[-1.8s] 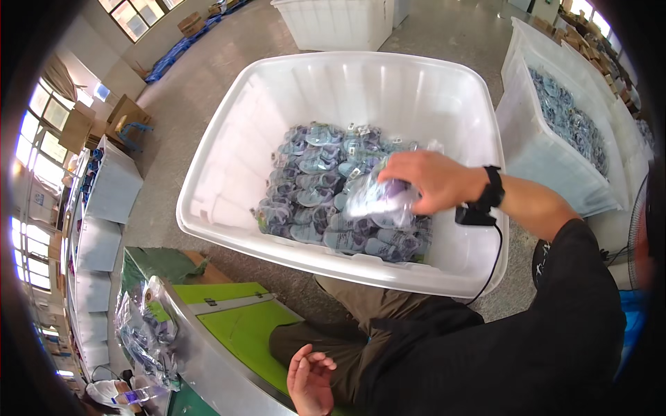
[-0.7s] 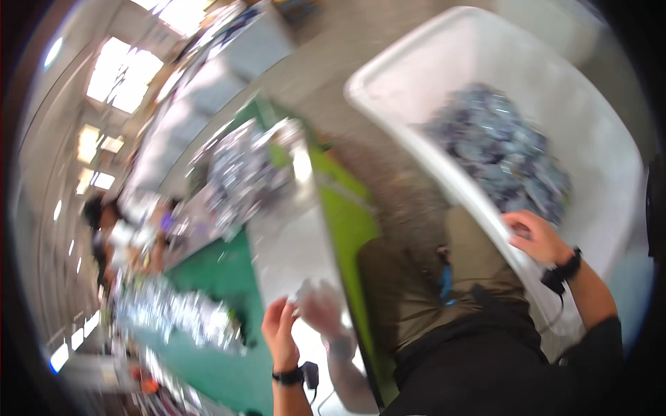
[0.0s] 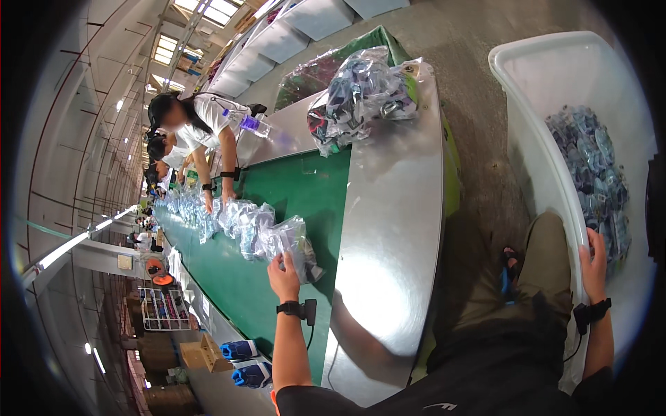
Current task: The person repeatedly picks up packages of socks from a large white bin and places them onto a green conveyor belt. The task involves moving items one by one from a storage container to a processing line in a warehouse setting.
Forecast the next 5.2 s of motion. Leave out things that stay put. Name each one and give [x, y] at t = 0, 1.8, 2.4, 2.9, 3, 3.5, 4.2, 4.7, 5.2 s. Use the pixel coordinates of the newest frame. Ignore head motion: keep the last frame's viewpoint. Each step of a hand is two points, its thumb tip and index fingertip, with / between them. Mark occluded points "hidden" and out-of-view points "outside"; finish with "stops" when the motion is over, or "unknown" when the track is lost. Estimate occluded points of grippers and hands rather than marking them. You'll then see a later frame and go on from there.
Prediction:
bagged pair of blue-purple shoes: [290, 248] [542, 256] [650, 205] [631, 220] stops
bagged pair of blue-purple shoes: [255, 229] [255, 229] [255, 229] [255, 229] [255, 229] [255, 229] [286, 235] [290, 257] [330, 251]
left hand: [285, 255]/[279, 255] [520, 263]/[522, 249] [495, 270]/[499, 256] [457, 263]/[461, 250] [444, 259]/[447, 247] [384, 259]/[384, 250] [304, 255]/[282, 245] [268, 283]/[262, 280] [318, 280]/[294, 265]
right hand: [585, 250]/[587, 232] [556, 290]/[560, 271] unknown

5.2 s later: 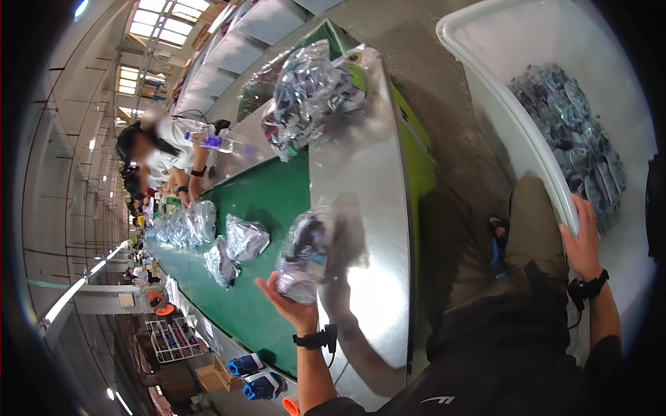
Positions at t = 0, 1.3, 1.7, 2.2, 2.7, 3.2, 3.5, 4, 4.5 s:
bagged pair of blue-purple shoes: [305, 255] [581, 194] [637, 176] [629, 206] stops
bagged pair of blue-purple shoes: [246, 238] [246, 238] [246, 238] [246, 238] [246, 238] [246, 238] [246, 238] [246, 238] [281, 235]
left hand: [300, 285]/[273, 275] [481, 235]/[476, 209] [364, 228]/[359, 219] [353, 228]/[352, 226] [353, 230]/[345, 226] [366, 233]/[360, 226] [371, 232]/[369, 223] [291, 243]/[281, 238] [271, 241]/[256, 236]
right hand: [569, 227]/[576, 196] [587, 223]/[590, 201] [650, 193]/[646, 171] [639, 208]/[636, 203] [623, 231]/[624, 224] [605, 211]/[605, 203] [604, 182]/[598, 177] [594, 222]/[587, 213] [564, 246]/[556, 234]

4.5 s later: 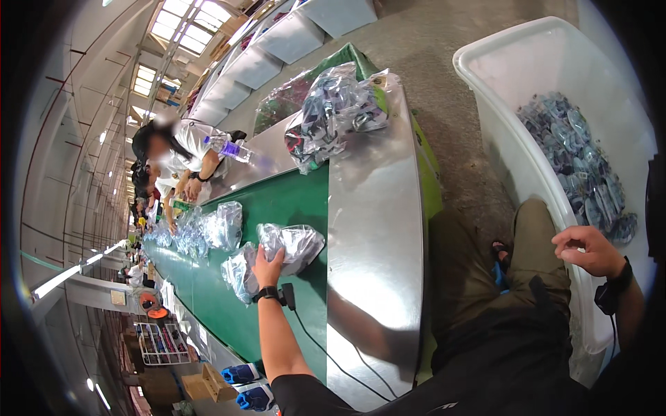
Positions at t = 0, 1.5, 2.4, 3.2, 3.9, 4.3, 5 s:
bagged pair of blue-purple shoes: [290, 248] [522, 239] [612, 248] stops
bagged pair of blue-purple shoes: [240, 272] [240, 272] [240, 272] [240, 272] [268, 276] [327, 267] [462, 228]
left hand: [281, 252]/[265, 246] [478, 263]/[480, 239] [400, 244]/[385, 239] [399, 255]/[397, 246] [258, 289]/[261, 295] [313, 294]/[288, 283] [412, 255]/[394, 231]
right hand: [566, 256]/[558, 245] [518, 279]/[512, 259] [624, 251]/[620, 239] [590, 258]/[589, 247] [580, 234]/[577, 216] [579, 235]/[576, 216] [509, 286]/[504, 251]

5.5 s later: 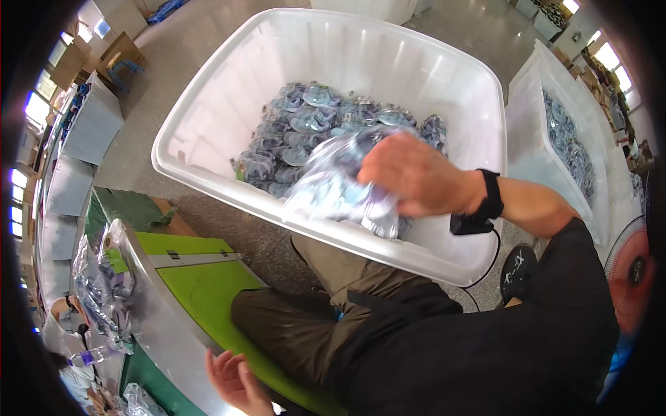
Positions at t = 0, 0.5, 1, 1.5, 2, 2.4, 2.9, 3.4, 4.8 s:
bagged pair of blue-purple shoes: [346, 182] [424, 194] [421, 196] [420, 197] [422, 196] [419, 196] [421, 195] [421, 193] hidden
bagged pair of blue-purple shoes: [143, 401] [143, 401] [143, 401] [143, 401] [143, 401] [143, 401] [143, 401] [143, 401] [164, 377]
left hand: [238, 366]/[212, 352] [214, 373]/[206, 369] [210, 374]/[207, 372] [213, 374]/[208, 372] [210, 375]/[207, 374] [210, 371]/[209, 372] [210, 374]/[207, 371] [209, 374]/[207, 371] [173, 399]/[163, 400]
right hand: [388, 199]/[365, 181] [433, 195]/[422, 194] [432, 209]/[423, 206] [423, 217]/[414, 210] [420, 220]/[412, 212] [421, 204]/[420, 201] [421, 208]/[421, 206] [420, 206]/[418, 203] [324, 212]/[311, 200]

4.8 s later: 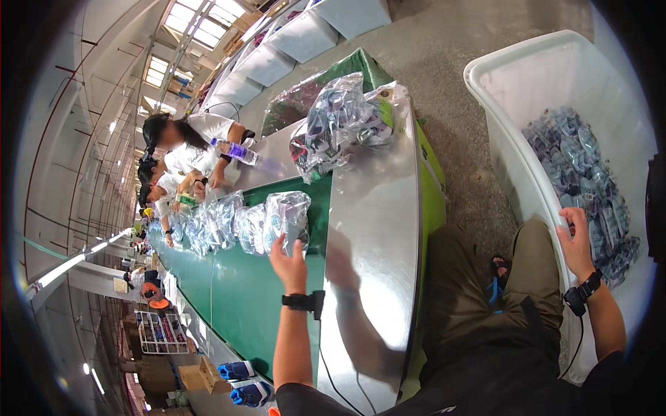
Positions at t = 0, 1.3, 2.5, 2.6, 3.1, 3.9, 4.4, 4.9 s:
bagged pair of blue-purple shoes: [287, 220] [332, 266] [623, 234] [622, 235] [573, 300] hidden hidden hidden
bagged pair of blue-purple shoes: [251, 228] [251, 228] [251, 228] [251, 228] [251, 228] [251, 228] [251, 228] [284, 230]
left hand: [298, 242]/[286, 236] [299, 280]/[299, 266] [440, 269]/[436, 244] [429, 264]/[424, 242] [405, 265]/[406, 255] [406, 267]/[405, 256] [409, 263]/[414, 253] [275, 234]/[264, 234]
right hand: [563, 232]/[564, 216] [563, 229]/[564, 215] [612, 258]/[613, 230] [614, 261]/[613, 234] [570, 319]/[561, 307] [553, 237]/[554, 212] [544, 234]/[552, 201] [547, 231]/[553, 201]

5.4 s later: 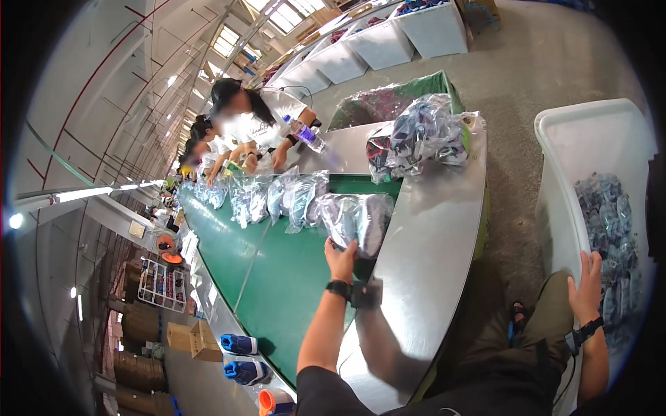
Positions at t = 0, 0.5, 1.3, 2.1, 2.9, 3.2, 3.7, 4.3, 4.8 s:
bagged pair of blue-purple shoes: [355, 222] [398, 255] [578, 348] [635, 194] hidden hidden hidden hidden hidden
bagged pair of blue-purple shoes: [306, 200] [306, 200] [306, 200] [306, 200] [306, 200] [329, 199] [340, 202] [380, 270] [416, 270]
left hand: [355, 241]/[338, 236] [367, 279]/[350, 266] [512, 337]/[523, 294] [501, 328]/[507, 302] [402, 248]/[396, 233] [326, 214]/[310, 211] [342, 219]/[331, 227] [346, 287]/[338, 273] [386, 281]/[381, 261]
right hand: [576, 281]/[586, 253] [573, 281]/[585, 253] [566, 317]/[554, 304] [637, 214]/[640, 215] [579, 258]/[585, 235] [580, 258]/[586, 235] [584, 258]/[588, 234] [582, 258]/[586, 234] [576, 258]/[581, 236]

